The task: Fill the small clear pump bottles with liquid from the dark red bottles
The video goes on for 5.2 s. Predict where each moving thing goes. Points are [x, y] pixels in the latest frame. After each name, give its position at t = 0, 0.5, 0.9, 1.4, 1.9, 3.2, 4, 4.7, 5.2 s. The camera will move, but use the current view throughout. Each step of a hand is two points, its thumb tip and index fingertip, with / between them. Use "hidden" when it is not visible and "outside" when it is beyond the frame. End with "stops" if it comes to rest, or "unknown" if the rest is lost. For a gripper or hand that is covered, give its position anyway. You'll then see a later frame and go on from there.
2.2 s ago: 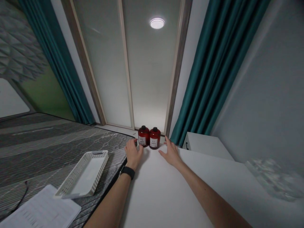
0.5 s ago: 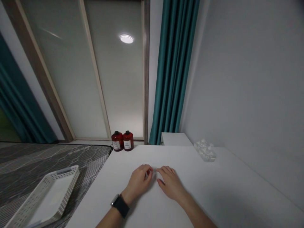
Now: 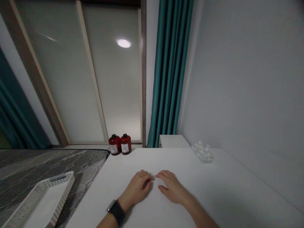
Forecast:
clear square pump bottle: [199, 150] [199, 150] [199, 150] [199, 150] [199, 150] hidden [183, 156] [152, 178] [153, 176]
clear square pump bottle: [206, 156] [206, 156] [206, 156] [206, 156] [206, 156] [206, 156] [194, 165] [164, 188] [165, 186]
left hand: [149, 182]/[153, 183] [149, 184]/[153, 183] [148, 185]/[154, 183] [149, 184]/[154, 183] [149, 185]/[154, 183] [151, 185]/[154, 184] [151, 185]/[155, 182] [153, 186]/[153, 170] [154, 183]/[153, 170]

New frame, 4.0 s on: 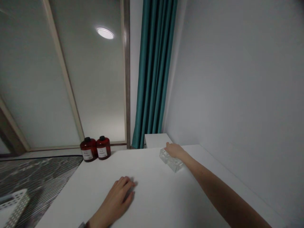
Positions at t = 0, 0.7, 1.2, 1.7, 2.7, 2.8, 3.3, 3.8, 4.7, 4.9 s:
clear square pump bottle: [166, 156] [130, 185] [133, 183] [134, 182] [135, 182] [137, 182] [137, 180] [137, 181] [151, 168] [156, 163]
clear square pump bottle: [175, 164] [144, 198] [145, 194] [156, 177] [173, 159] stops
white pump head: hidden hidden [135, 175] [136, 174] [137, 173] [137, 174] [138, 174] [138, 174] [151, 161] [157, 157]
left hand: [131, 192]/[136, 188] [134, 193]/[134, 174] [135, 189]/[134, 175] [134, 188]/[134, 174] [131, 186]/[134, 173] [131, 186]/[134, 173] [135, 191]/[134, 173] [134, 189]/[134, 172] [133, 187]/[136, 177] [133, 189]/[138, 179]
right hand: [166, 152]/[166, 147] [135, 172]/[133, 163] [152, 207]/[145, 176] [154, 182]/[153, 167] [152, 177]/[149, 170] [146, 184]/[143, 171] [143, 186]/[141, 169] [158, 167]/[156, 159] [153, 172]/[154, 158] [158, 166]/[159, 155]

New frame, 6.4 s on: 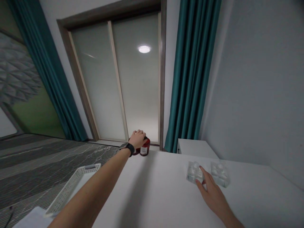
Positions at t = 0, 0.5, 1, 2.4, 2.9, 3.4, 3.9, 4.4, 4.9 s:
dark red bottle: [145, 147] [157, 170] [165, 185] [172, 204] [175, 194] [175, 194] [175, 194] [175, 193] [171, 189]
black bottle cap: [149, 144] [156, 154] [167, 170] [173, 190] [176, 181] [176, 182] [184, 194] [185, 192] [181, 185]
left hand: [147, 139]/[145, 139] [158, 157]/[156, 155] [167, 172]/[166, 170] [173, 191]/[179, 186] [175, 193]/[174, 178] [181, 206]/[176, 177] [173, 204]/[175, 181] [175, 204]/[175, 181] [172, 198]/[172, 176]
right hand: [198, 178]/[199, 167] [198, 179]/[199, 167] [199, 181]/[200, 169] [171, 216]/[170, 185] [176, 207]/[174, 178] [193, 183]/[185, 177] [180, 171]/[175, 170] [185, 175]/[179, 174] [182, 187]/[177, 184]

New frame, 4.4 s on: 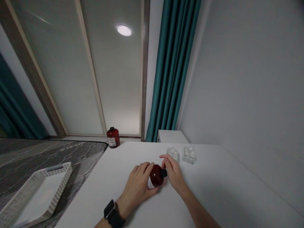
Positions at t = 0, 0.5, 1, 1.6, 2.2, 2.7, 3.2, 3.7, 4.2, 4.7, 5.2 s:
dark red bottle: [155, 176] [151, 173] [151, 172] [151, 172] [151, 173] [150, 172] [150, 171] [149, 168] stops
black bottle cap: [164, 173] [161, 168] [161, 168] [161, 168] [161, 168] [160, 168] [162, 166] [163, 161] [156, 170] [137, 164] [124, 160]
left hand: [155, 185]/[156, 165] [152, 181]/[152, 162] [152, 182]/[152, 162] [152, 181]/[152, 162] [152, 181]/[152, 161] [152, 181]/[151, 161] [151, 181]/[152, 161] [153, 174]/[149, 156] [146, 174]/[150, 164] [143, 172]/[147, 165] [123, 163]/[126, 159]
right hand: [164, 159]/[159, 159] [161, 170]/[157, 168] [160, 171]/[157, 163] [161, 171]/[158, 165] [160, 170]/[156, 167] [160, 171]/[155, 166] [165, 172]/[159, 170] [164, 164]/[164, 160] [157, 173]/[159, 160] [157, 176]/[156, 162] [161, 167]/[157, 159]

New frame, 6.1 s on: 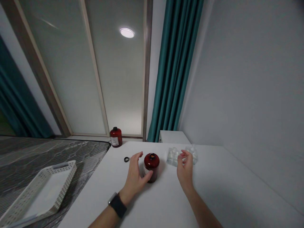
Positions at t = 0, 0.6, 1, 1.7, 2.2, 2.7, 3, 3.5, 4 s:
dark red bottle: [152, 167] [149, 165] [143, 159] [142, 156] stops
clear square pump bottle: [173, 157] [172, 157] [162, 169] [157, 180] [154, 181] stops
white pump head: [174, 151] [173, 151] [163, 162] [157, 175] [153, 175] [153, 173] stops
left hand: [148, 169]/[142, 154] [151, 169]/[146, 152] [146, 162]/[139, 148] [154, 179]/[160, 169] [156, 179]/[158, 172] [156, 179]/[157, 170] [155, 190]/[155, 170] [153, 187]/[153, 168] [154, 189]/[153, 166]
right hand: [179, 155]/[180, 151] [170, 158]/[175, 150] [162, 174]/[162, 160] [157, 192]/[153, 169] [154, 197]/[154, 161] [154, 196]/[154, 161] [156, 185]/[155, 158] [156, 179]/[154, 160] [158, 177]/[158, 155]

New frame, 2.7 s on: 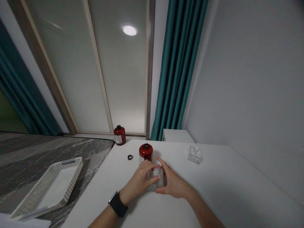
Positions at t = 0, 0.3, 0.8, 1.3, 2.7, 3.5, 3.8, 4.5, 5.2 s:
white pump head: [156, 172] [156, 172] [158, 171] [158, 171] [157, 170] [158, 171] [158, 170] [163, 166] [172, 159]
left hand: [160, 177]/[160, 168] [158, 188]/[159, 168] [157, 186]/[156, 167] [157, 187]/[157, 164] [156, 186]/[157, 161] stops
right hand: [157, 194]/[157, 159] [159, 183]/[159, 157] [159, 177]/[157, 158] [161, 175]/[161, 154] [157, 175]/[157, 158] [159, 177]/[157, 158] [159, 176]/[158, 158] [162, 167]/[159, 160] [170, 157]/[170, 152]

